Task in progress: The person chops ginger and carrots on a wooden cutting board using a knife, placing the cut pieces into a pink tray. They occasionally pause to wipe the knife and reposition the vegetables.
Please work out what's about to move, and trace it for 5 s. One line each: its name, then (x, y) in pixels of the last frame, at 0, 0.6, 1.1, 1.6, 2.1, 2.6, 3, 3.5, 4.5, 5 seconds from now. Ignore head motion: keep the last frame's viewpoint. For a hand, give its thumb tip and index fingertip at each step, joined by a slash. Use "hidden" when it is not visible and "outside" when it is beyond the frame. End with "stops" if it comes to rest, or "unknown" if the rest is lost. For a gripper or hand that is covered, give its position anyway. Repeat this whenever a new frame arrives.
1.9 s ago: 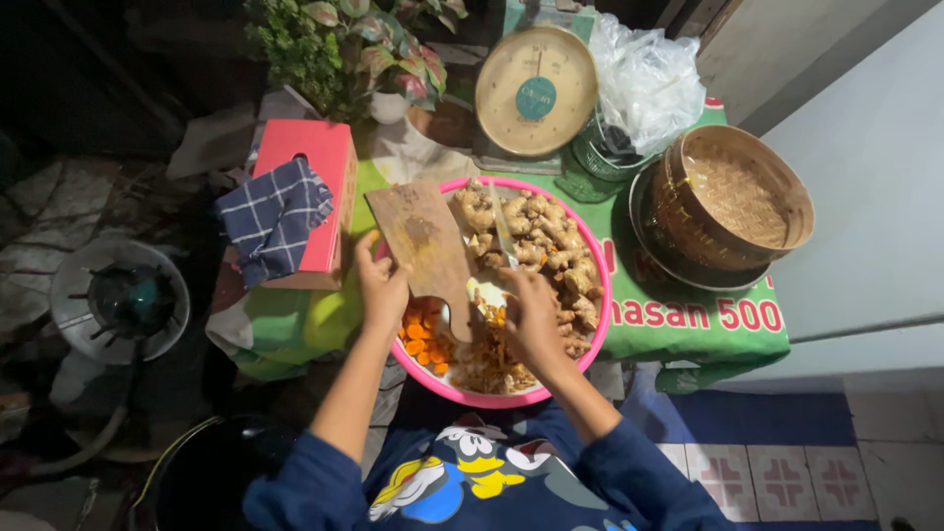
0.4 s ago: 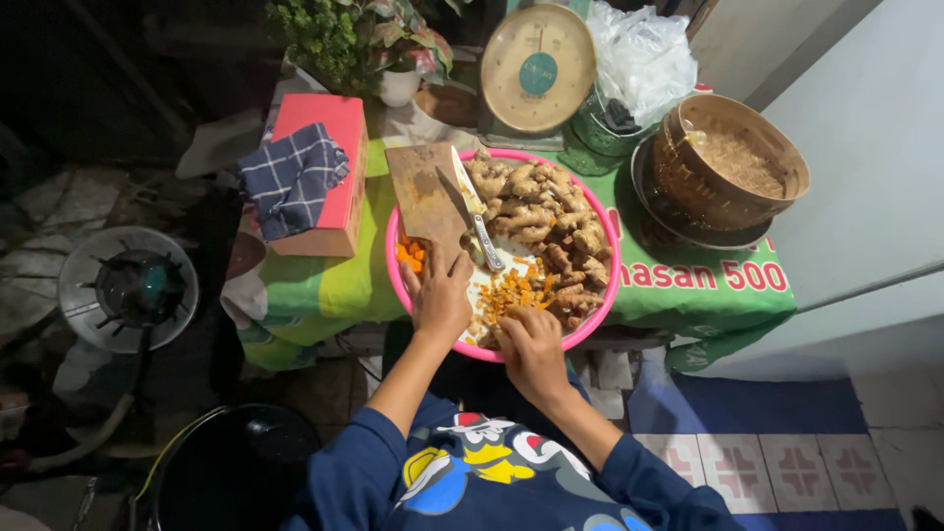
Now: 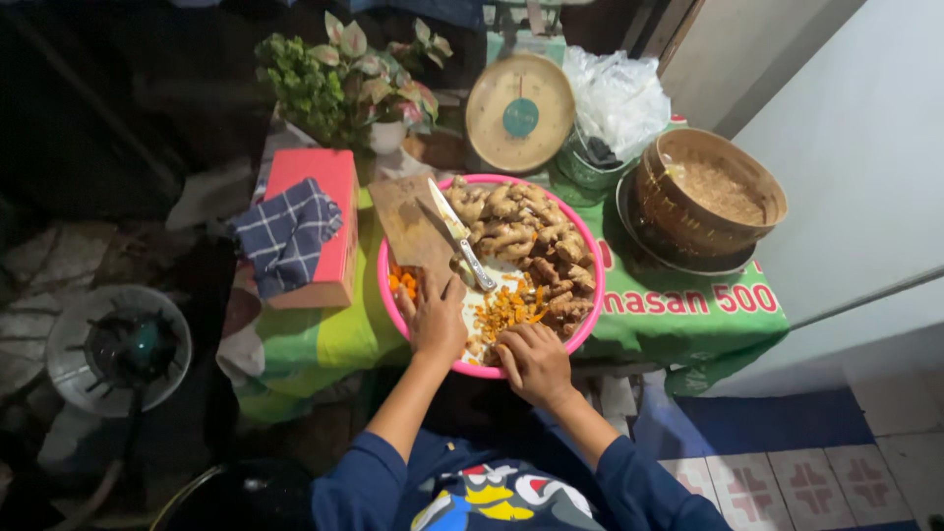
left hand: (456, 307)/(453, 276) (455, 309)/(451, 285) (459, 306)/(451, 270) (443, 300)/(443, 285) (454, 352)/(428, 303) (479, 452)/(434, 386) (442, 441)/(380, 389) (423, 421)/(361, 360) outside outside
right hand: (498, 348)/(499, 341) (482, 328)/(491, 322) (469, 321)/(476, 306) (475, 322)/(479, 291) (473, 352)/(477, 300) (517, 401)/(524, 335) (506, 429)/(488, 385) (447, 401)/(423, 343) outside outside

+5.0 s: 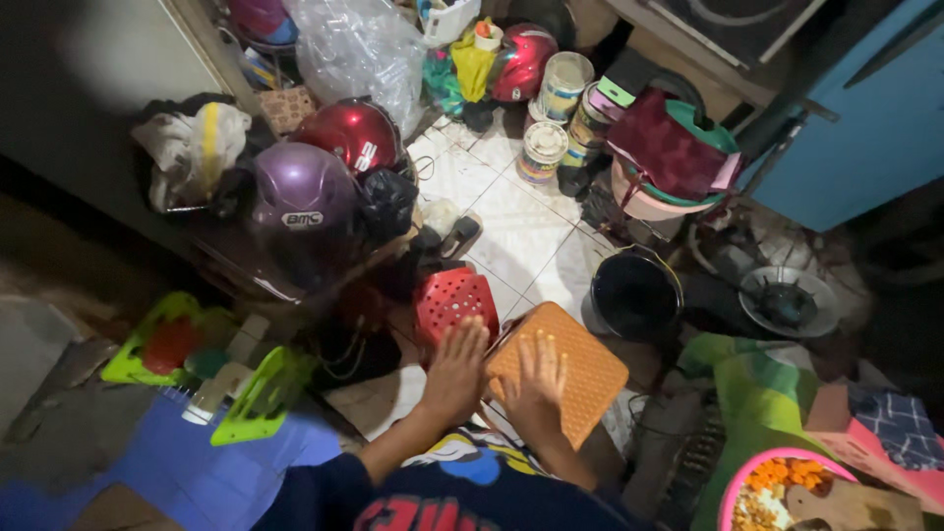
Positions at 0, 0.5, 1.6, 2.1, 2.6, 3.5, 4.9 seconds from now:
clear plastic bag of scraps: (438, 217) (438, 217) (438, 217) (438, 217) (438, 217) (438, 217) (424, 202)
left hand: (492, 373)/(483, 326) (435, 335)/(413, 295) (375, 270)/(363, 228) (377, 261)/(369, 221) (399, 224)/(392, 185) (435, 178)/(425, 153) (428, 185)/(424, 184)
right hand: (502, 379)/(525, 338) (449, 340)/(455, 296) (382, 289)/(393, 246) (381, 276)/(402, 240) (409, 246)/(433, 211) (439, 178)/(445, 148) (439, 199)/(443, 181)

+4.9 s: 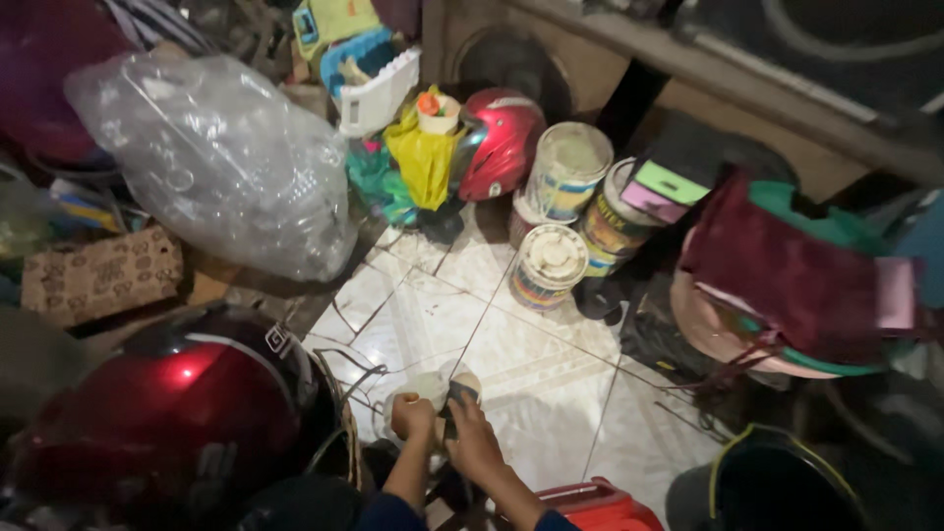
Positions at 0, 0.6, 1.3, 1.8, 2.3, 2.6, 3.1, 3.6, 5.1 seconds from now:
clear plastic bag of scraps: (417, 398) outside outside hidden hidden hidden hidden hidden hidden
left hand: (422, 397)/(414, 391) (590, 513)/(581, 482) outside unknown
right hand: (448, 439)/(451, 398) (596, 519)/(577, 505) unknown

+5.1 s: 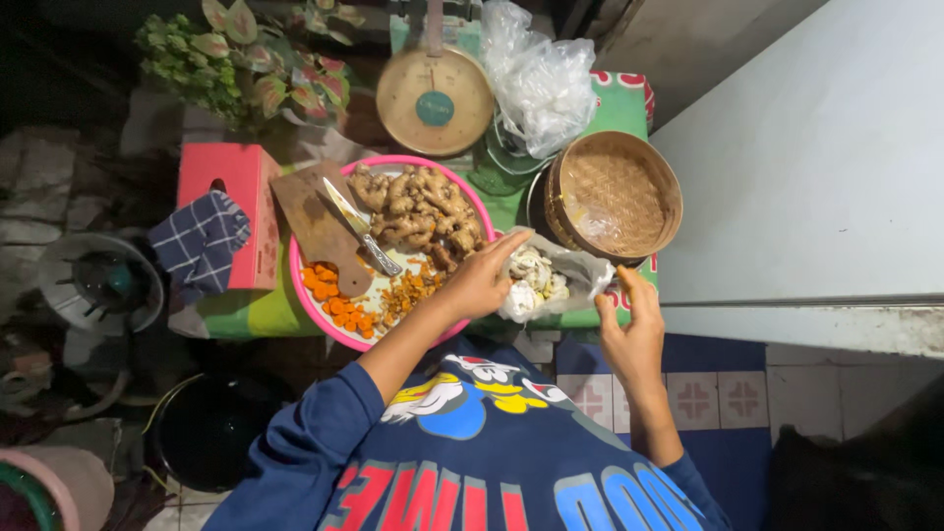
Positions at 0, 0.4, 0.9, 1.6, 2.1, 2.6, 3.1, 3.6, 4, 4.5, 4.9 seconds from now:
clear plastic bag of scraps: (549, 280) (515, 284) (544, 280) (544, 280) (544, 280) (610, 261) (627, 243) (606, 256) (586, 272) stops
handful of orange peelings: (410, 291) (410, 291) (402, 312) (420, 323) (474, 295) (638, 258) (604, 253) (579, 261) stops
left hand: (501, 278)/(527, 229) (474, 280)/(487, 235) (380, 338)/(381, 317) (372, 325)/(373, 308) (430, 272)/(436, 256) (586, 278)/(599, 249) (592, 261)/(598, 225) (543, 263)/(551, 238) (432, 346)/(433, 330) (424, 365)/(424, 344) (421, 358)/(426, 346)
right hand: (604, 295)/(621, 265) (523, 278)/(525, 246) (424, 335)/(411, 295) (411, 321)/(406, 308) (471, 296)/(465, 277) (637, 252)/(633, 244) (619, 245)/(612, 233) (632, 243)/(632, 237) (476, 334)/(467, 317) (466, 311)/(466, 270) (463, 333)/(451, 315)

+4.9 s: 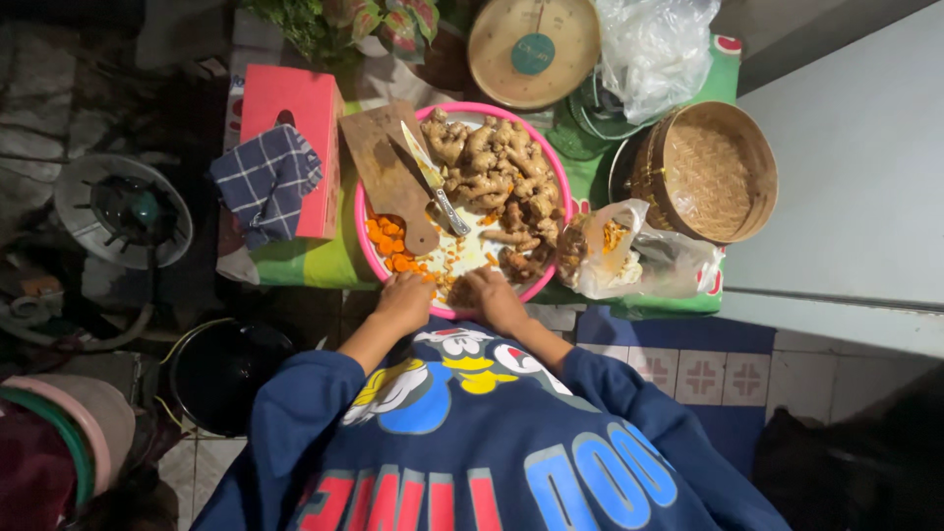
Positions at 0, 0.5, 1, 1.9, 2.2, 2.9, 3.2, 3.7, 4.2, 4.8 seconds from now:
wooden cutting board: (388, 168) (388, 168) (388, 168) (388, 168) (388, 168) (388, 168) (388, 168) (388, 168) (397, 155) (395, 136)
clear plastic bag of scraps: (631, 255) (631, 255) (631, 255) (631, 255) (631, 255) (712, 247) (693, 237) (652, 178) stops
handful of brown peelings: (463, 295) (462, 283) (494, 289) (501, 272) (562, 257) (676, 244) (669, 238) hidden hidden hidden
left hand: (426, 303)/(433, 291) (431, 301)/(434, 292) (424, 309)/(434, 289) (436, 296)/(441, 282) (506, 272)/(521, 253) (651, 271)/(663, 235) (648, 265)/(664, 235) (501, 210)/(497, 195) (403, 174)/(395, 171) (402, 167)/(397, 162)
right hand: (475, 288)/(467, 266) (468, 284)/(460, 258) (482, 292)/(481, 278) (478, 263)/(478, 260) (560, 248)/(561, 236) (684, 246)/(677, 234) (686, 238)/(682, 230) (623, 244)/(632, 223) (459, 220)/(473, 197) (447, 203)/(456, 196)

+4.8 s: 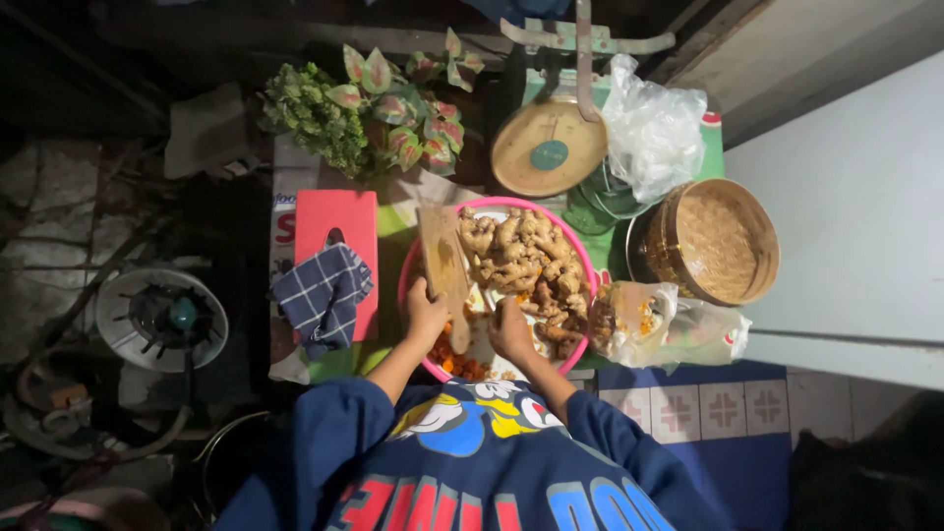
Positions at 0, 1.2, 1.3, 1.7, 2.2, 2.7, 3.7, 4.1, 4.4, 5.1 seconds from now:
wooden cutting board: (443, 268) (460, 246) (458, 241) (463, 241) (462, 240) (466, 239) (454, 246) stops
kitchen knife: (488, 302) (449, 264) (442, 260) (439, 262) (439, 262) (438, 259) (425, 271) (423, 276) (426, 287) (436, 299)
pile of ginger roots: (522, 254) (522, 254) (555, 228) (566, 233) (556, 244) (566, 227) (549, 221) stops
left hand: (445, 290)/(439, 285) (452, 273)/(429, 247) (451, 271)/(432, 249) (448, 272)/(434, 256) (448, 267)/(434, 254) (449, 268)/(435, 257) (437, 275)/(425, 259) (433, 279)/(418, 247) (429, 278)/(410, 240) (445, 289)/(416, 245)
right hand: (489, 316)/(497, 307) (486, 298)/(496, 271) (518, 279)/(541, 244) (539, 266)/(559, 204) (524, 277)/(537, 237) (519, 262)/(521, 243) (507, 296)/(505, 272) (525, 322)/(525, 310) (535, 298)/(537, 280) (500, 320)/(489, 294)

